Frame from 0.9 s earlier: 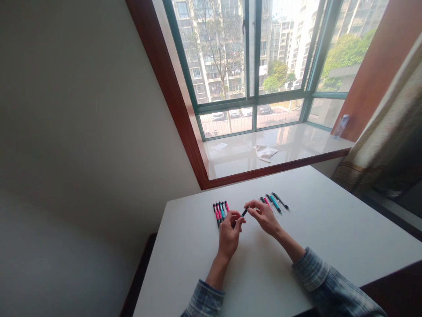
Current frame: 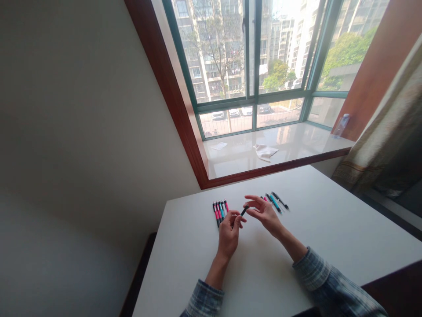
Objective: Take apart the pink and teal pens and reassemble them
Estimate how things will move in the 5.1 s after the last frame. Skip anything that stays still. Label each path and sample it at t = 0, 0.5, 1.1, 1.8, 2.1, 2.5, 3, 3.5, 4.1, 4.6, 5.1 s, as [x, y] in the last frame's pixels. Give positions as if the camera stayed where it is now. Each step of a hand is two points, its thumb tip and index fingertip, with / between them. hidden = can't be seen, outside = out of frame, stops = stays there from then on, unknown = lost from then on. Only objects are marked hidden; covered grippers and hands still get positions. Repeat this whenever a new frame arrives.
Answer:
black pen grip section: [245, 210] [244, 211] [246, 211] [269, 194] [254, 202] [247, 222] [246, 225] [250, 205] stops
thin ink refill: hidden hidden hidden [246, 211] [229, 208] [230, 205] [230, 206] [228, 206] [229, 205] [233, 205] [264, 195]
left hand: [242, 215]/[242, 216] [241, 215]/[242, 217] [244, 217]/[244, 218] [242, 217]/[243, 219] [229, 211]/[230, 209] [231, 212]/[232, 210] [229, 213]/[230, 211] [228, 212]/[229, 210] [229, 211]/[230, 210] [232, 211]/[235, 211] [241, 216]/[243, 217]
right hand: [247, 210]/[245, 198] [247, 211]/[245, 198] [247, 212]/[245, 198] [272, 191]/[273, 183] [255, 201]/[256, 197] [247, 223]/[242, 217] [250, 229]/[243, 220] [252, 207]/[249, 198] [250, 208]/[247, 200] [239, 210]/[237, 208] [260, 200]/[257, 201]

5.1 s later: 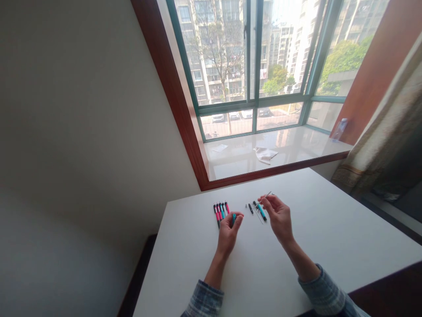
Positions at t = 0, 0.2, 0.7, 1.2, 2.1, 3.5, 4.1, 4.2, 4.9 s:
teal pen barrel: [233, 217] [231, 220] [236, 223] [220, 216] [227, 217] [231, 221] [236, 224] [236, 224] [232, 219]
thin ink refill: [265, 196] [251, 225] [251, 236] [257, 227] [250, 215] hidden hidden hidden hidden
left hand: [242, 216]/[244, 217] [245, 219]/[245, 217] [248, 221]/[247, 224] [231, 210]/[231, 210] [238, 213]/[237, 214] [243, 216]/[243, 218] [249, 221]/[249, 228] [248, 220]/[248, 223] [240, 215]/[240, 211]
right hand: [261, 201]/[258, 202] [250, 220]/[249, 220] [247, 229]/[247, 227] [259, 234]/[256, 232] [252, 222]/[247, 221] [250, 223]/[244, 217] [249, 225]/[242, 221] [250, 224]/[242, 219] [253, 212]/[244, 206]

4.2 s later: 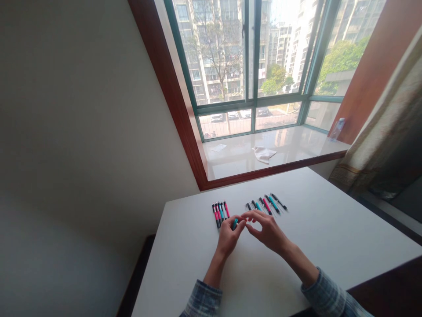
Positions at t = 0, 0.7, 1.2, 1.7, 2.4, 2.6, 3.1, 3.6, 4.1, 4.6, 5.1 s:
teal pen barrel: [235, 224] [231, 218] [234, 218] [241, 216] [253, 215] [257, 209] [259, 215] [255, 215] stops
left hand: [247, 220]/[247, 223] [239, 215]/[239, 211] [236, 213]/[235, 208] [234, 212]/[233, 209] [248, 221]/[246, 219] [246, 220]/[244, 219] [244, 218]/[241, 218] [244, 218]/[241, 218] [246, 219]/[243, 219] [252, 224]/[250, 224] [237, 212]/[239, 216]
right hand: [249, 223]/[241, 218] [252, 212]/[243, 205] [240, 231]/[242, 229] [246, 223]/[248, 222] [261, 211]/[258, 206] [266, 209]/[264, 204] [264, 221]/[256, 217] [263, 225]/[254, 222] [260, 224]/[252, 222] [251, 224]/[250, 224] [251, 208]/[249, 209]

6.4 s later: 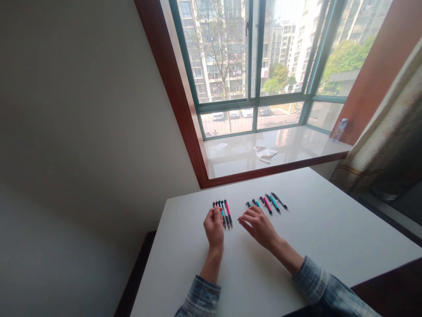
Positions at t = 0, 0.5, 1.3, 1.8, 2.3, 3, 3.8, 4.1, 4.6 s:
pink pen barrel: [228, 209] [228, 209] [235, 208] [247, 237] [269, 245] [267, 246] [266, 248] [261, 245] [252, 239]
black pen grip section: [231, 220] [231, 220] [232, 219] [260, 231] [268, 244] [267, 242] [266, 244] [261, 239] [251, 232]
small silver pen tip: [232, 226] [232, 226] [252, 227] [267, 228] [273, 241] [272, 239] [271, 239] [276, 223] [261, 221]
left hand: [219, 206]/[223, 212] [217, 206]/[221, 212] [218, 208]/[222, 213] [260, 242]/[259, 229] [264, 250]/[269, 244] [263, 247]/[267, 243] [262, 246]/[267, 244] [258, 242]/[261, 241] [248, 237]/[249, 234]
right hand: [241, 220]/[238, 222] [237, 224]/[231, 223] [235, 220]/[231, 223] [267, 230]/[266, 228] [273, 240]/[272, 243] [274, 240]/[272, 229] [273, 240]/[271, 234] [277, 226]/[275, 221] [265, 227]/[257, 217]

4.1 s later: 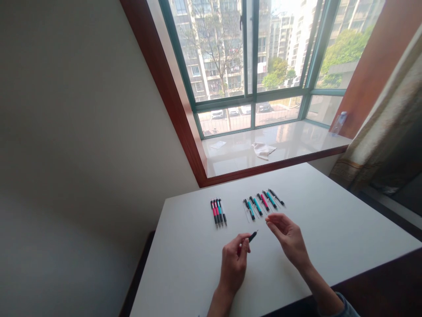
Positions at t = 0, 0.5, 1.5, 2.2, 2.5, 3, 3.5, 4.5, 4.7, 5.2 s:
pink pen barrel: [245, 244] [236, 238] [253, 245] [249, 239] [247, 240] [248, 241] [249, 243] [248, 245] [249, 245] [251, 244]
black pen grip section: [252, 237] [242, 230] [261, 241] [255, 232] [252, 232] [253, 233] [253, 233] [252, 232] [258, 223] [274, 211]
small silver pen tip: [267, 221] [254, 219] [254, 225] stops
left hand: [248, 240]/[253, 238] [240, 235]/[242, 232] [256, 247]/[260, 248] [249, 241]/[255, 248] [247, 241]/[254, 245] [249, 242]/[255, 251] [249, 242]/[255, 256] [247, 240]/[255, 258] [248, 241]/[257, 255] [252, 245]/[257, 246]
right hand: [268, 224]/[267, 219] [258, 225]/[249, 215] [254, 236]/[264, 248] [257, 233]/[257, 220] [257, 233]/[257, 219] [255, 233]/[256, 219] [255, 234]/[254, 216] [255, 232]/[256, 218] [260, 225]/[262, 210] [277, 212]/[277, 200]

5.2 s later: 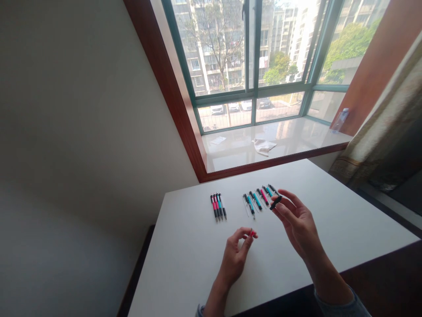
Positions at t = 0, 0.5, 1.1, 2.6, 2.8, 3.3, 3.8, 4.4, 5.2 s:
pink pen barrel: [253, 234] [246, 229] [245, 228] [241, 228] [236, 235] [237, 235] [231, 233] stops
black pen grip section: [276, 203] [261, 218] stops
thin ink refill: [252, 229] [246, 218] [247, 218] [272, 216] [258, 240] [254, 250] [256, 232] [257, 232] [259, 236]
left hand: [253, 236]/[258, 237] [248, 231]/[251, 231] [248, 231]/[250, 229] [244, 230]/[248, 232] [248, 231]/[248, 233] [250, 232]/[250, 238] [242, 227]/[242, 230] stops
right hand: [278, 203]/[278, 191] [261, 220]/[259, 208] [264, 225]/[260, 214] [269, 221]/[265, 221] [256, 234]/[252, 233] [251, 243]/[248, 240] [259, 236]/[256, 238] [264, 241]/[258, 240] [268, 232]/[266, 226]

